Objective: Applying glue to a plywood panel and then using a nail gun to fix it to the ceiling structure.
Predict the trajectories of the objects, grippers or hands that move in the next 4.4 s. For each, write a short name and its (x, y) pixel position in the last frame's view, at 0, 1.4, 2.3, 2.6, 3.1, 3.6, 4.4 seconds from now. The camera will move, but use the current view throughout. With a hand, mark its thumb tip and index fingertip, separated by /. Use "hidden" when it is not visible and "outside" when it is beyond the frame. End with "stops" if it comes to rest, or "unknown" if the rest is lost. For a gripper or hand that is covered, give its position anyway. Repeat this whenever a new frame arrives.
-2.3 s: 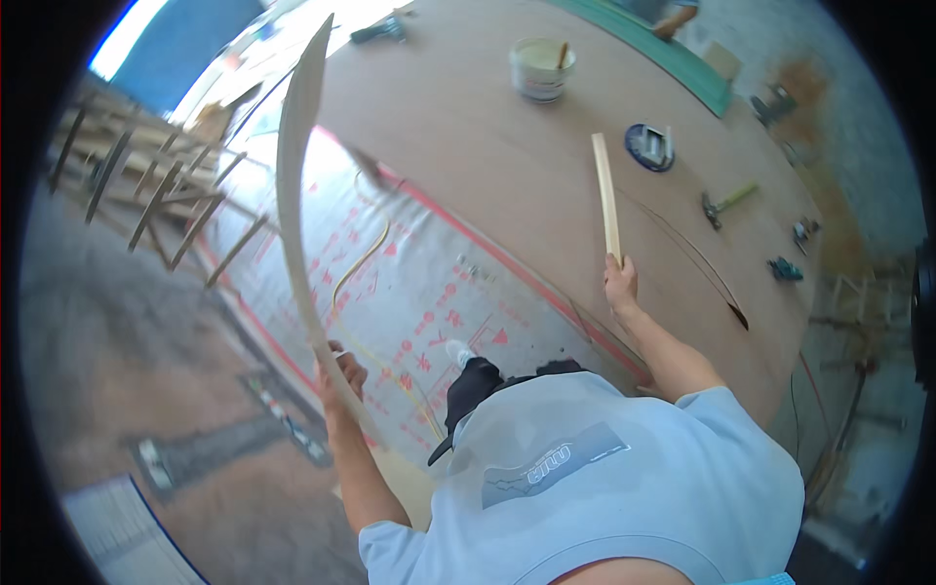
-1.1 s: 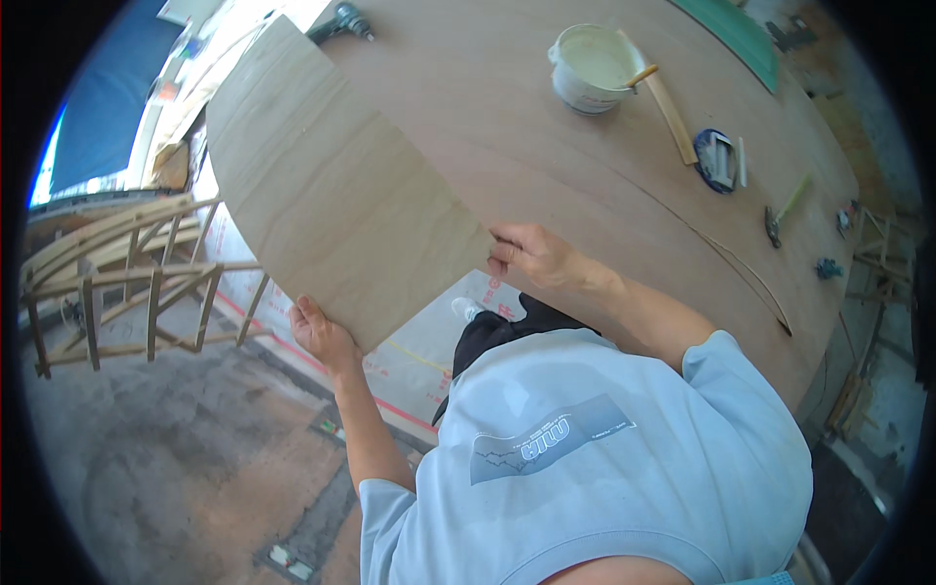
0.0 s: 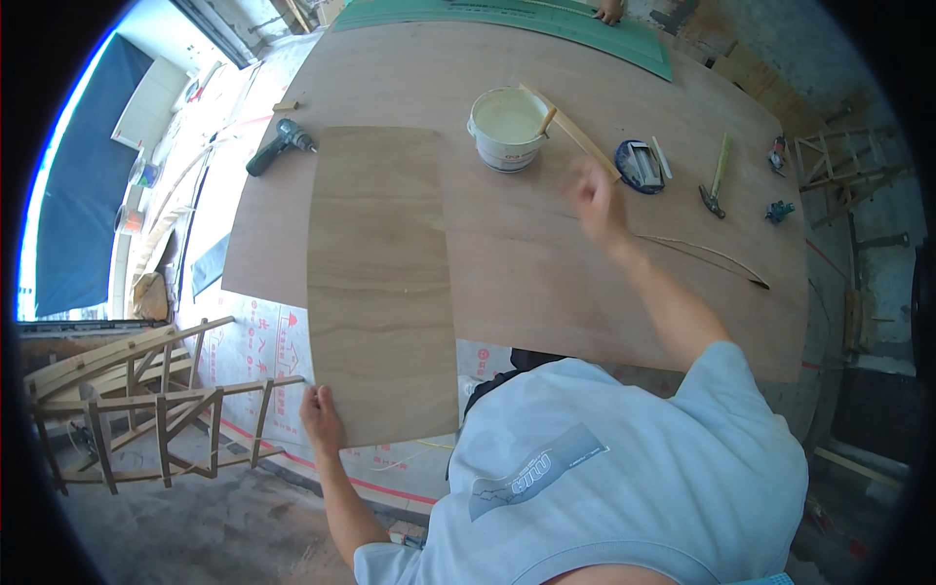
plywood panel: (380, 278) (403, 294) (433, 269) (430, 271) (417, 280) stops
glue brush with wooden handle: (547, 121) (547, 123) (558, 125) (538, 107) (513, 110) (510, 118) (504, 129)
left hand: (323, 385)/(327, 399) (375, 430)/(397, 418) (405, 409)/(423, 406) (396, 408)/(410, 407) (382, 412)/(388, 415) (378, 415)/(384, 417) (373, 413)/(381, 413)
right hand: (558, 186)/(573, 171) (582, 135)/(576, 133) (593, 129)/(591, 130) (552, 106)/(550, 105) (532, 99)/(525, 103) (524, 109)/(521, 115) (519, 112)/(517, 122)

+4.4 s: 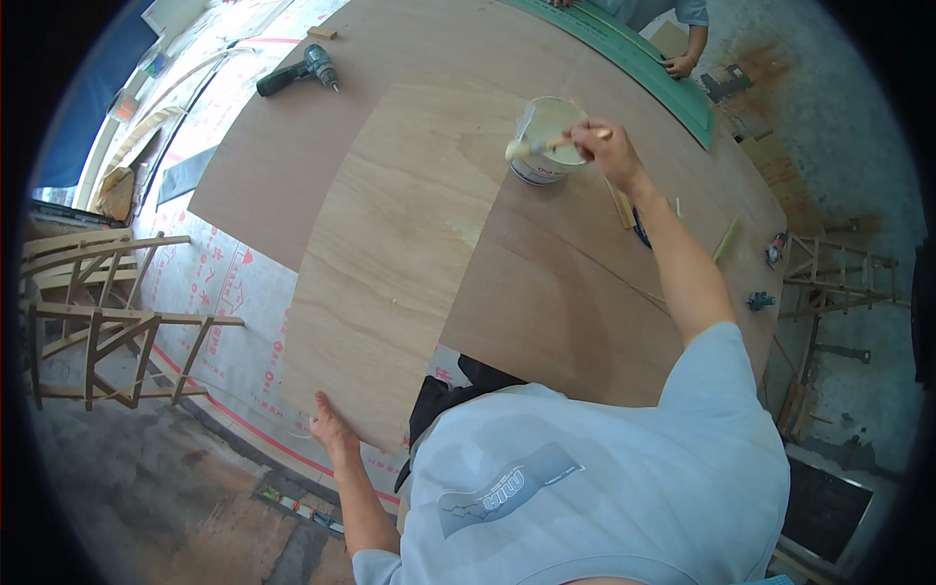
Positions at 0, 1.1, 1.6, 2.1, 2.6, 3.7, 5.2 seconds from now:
plywood panel: (395, 260) (397, 257) (396, 255) (384, 255) (401, 228) (412, 215) (422, 216)
glue brush with wooden handle: (556, 142) (531, 216) (536, 187) (561, 133) (602, 144) (568, 182) (557, 195)
left hand: (316, 391)/(322, 389) (321, 389)/(325, 388) (320, 388)/(323, 388) (314, 386)/(319, 386) (319, 352)/(324, 355) (333, 340)/(327, 335) (341, 342)/(336, 333)
right hand: (575, 131)/(567, 139) (549, 198)/(547, 207) (552, 186)/(553, 190) (563, 123)/(565, 124) (633, 161)/(626, 166) (592, 182)/(583, 181) (573, 196)/(567, 198)

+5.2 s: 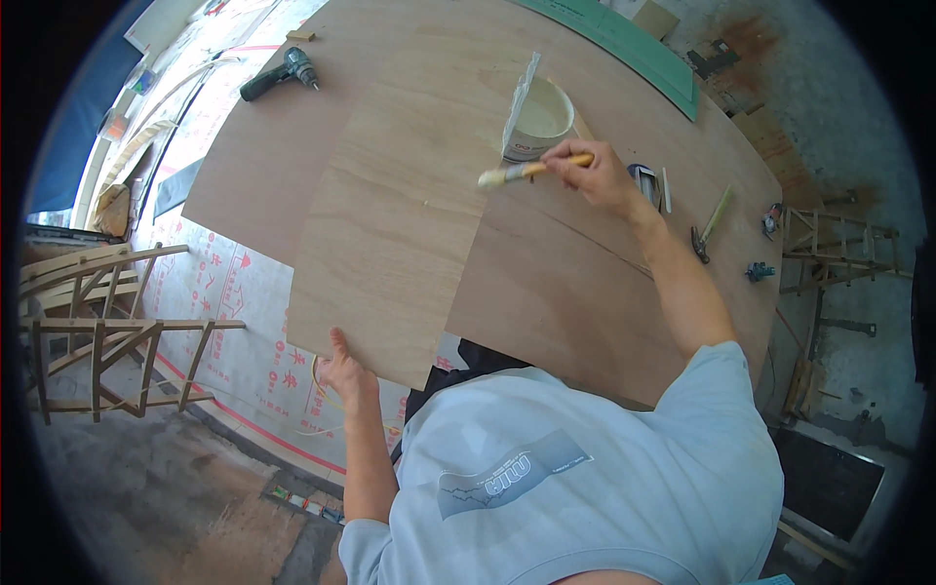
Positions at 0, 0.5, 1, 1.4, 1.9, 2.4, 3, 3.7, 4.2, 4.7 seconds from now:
plywood panel: (407, 202) (410, 204) (411, 204) (412, 207) (412, 209) (399, 190) (380, 196) (398, 197) (407, 212) (407, 213)
glue brush with wooden handle: (534, 168) (523, 229) (564, 59) (560, 85) (585, 42) (547, 111) (572, 132) (584, 116) (547, 165) (543, 210)
left hand: (333, 328)/(329, 322) (338, 326)/(333, 321) (339, 329)/(337, 325) (342, 331)/(339, 327) (341, 334)/(341, 331) (320, 312)/(319, 306) (287, 308)/(292, 291) (318, 313)/(325, 293) (338, 314)/(339, 295) (341, 310)/(343, 292)
right hand: (549, 167)/(545, 171) (544, 236)/(538, 228) (574, 55)/(575, 57) (573, 78)/(569, 83) (598, 38)/(597, 45) (551, 104)/(555, 112) (601, 150)/(596, 146) (616, 134)/(604, 137) (573, 151)/(560, 158) (569, 199)/(560, 206)

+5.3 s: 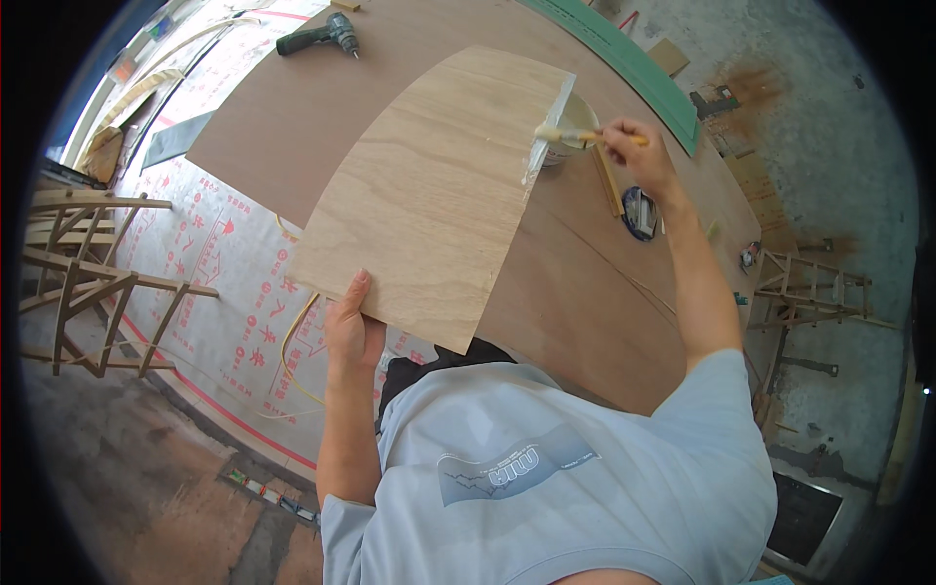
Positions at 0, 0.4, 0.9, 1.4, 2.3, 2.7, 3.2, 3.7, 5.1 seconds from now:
plywood panel: (436, 190) (434, 192) (429, 196) (428, 194) (424, 194) (423, 193) (430, 187) (438, 171) (417, 151)
glue brush with wooden handle: (588, 137) (569, 206) (548, 307) (555, 248) (530, 298) (506, 335) (625, 185) (574, 121) (576, 135)
left hand: (362, 273)/(359, 254) (362, 269)/(360, 252) (360, 261)/(360, 246) (365, 257)/(362, 241) (366, 253)/(367, 239) (364, 253)/(364, 237) (354, 265)/(357, 246) (351, 260)/(353, 242) (341, 250)/(347, 233)
right hand: (606, 132)/(597, 137) (595, 206)/(585, 207) (579, 319)/(567, 312) (586, 251)/(579, 241) (565, 354)/(541, 344) (541, 382)/(516, 375) (653, 194)/(638, 199) (574, 106)/(572, 119) (593, 158)/(590, 154)

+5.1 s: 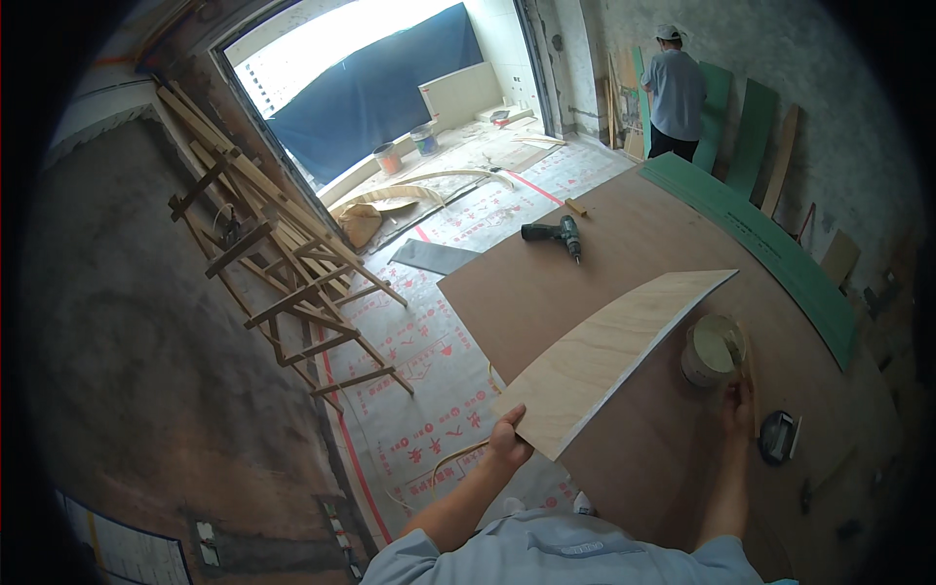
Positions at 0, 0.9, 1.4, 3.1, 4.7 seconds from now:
plywood panel: (600, 354) (606, 367) (593, 372) (601, 379) (562, 340)
glue brush with wooden handle: (736, 358) (768, 357) (630, 472) (721, 347) (741, 360)
left hand: (522, 403)/(533, 396) (531, 403)/(543, 396) (538, 393)/(547, 389) (535, 404)/(545, 400) (448, 418)/(476, 413)
right hand: (746, 381)/(744, 377) (795, 393)/(788, 384) (662, 485)/(655, 480) (728, 352)/(725, 358) (657, 322)/(630, 325)

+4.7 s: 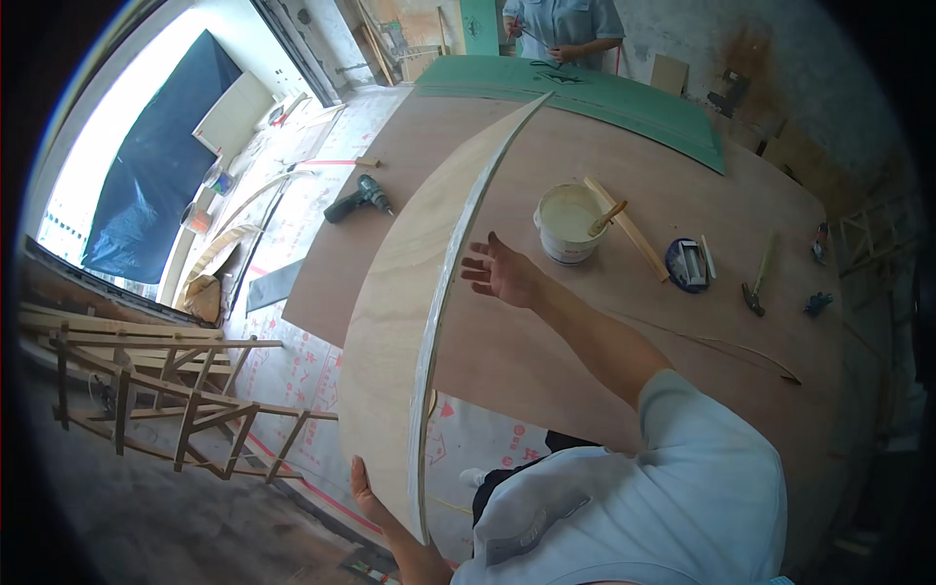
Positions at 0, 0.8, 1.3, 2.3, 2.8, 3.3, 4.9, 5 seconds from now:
plywood panel: (402, 314) (219, 459) (200, 534) hidden hidden hidden hidden hidden
pneumatic nail gun: (102, 395) (102, 395) (102, 395) (102, 395) (102, 395) (102, 395) (125, 402) (127, 407)
left hand: (354, 459)/(372, 437) (278, 531)/(282, 507) (233, 555)/(231, 546) unknown
right hand: (490, 233)/(468, 250) (235, 381)/(238, 389) (201, 452)/(208, 463) (73, 325)/(70, 309) (57, 351)/(65, 351) (64, 349)/(70, 353) (129, 396)/(136, 404) (131, 400)/(138, 410)

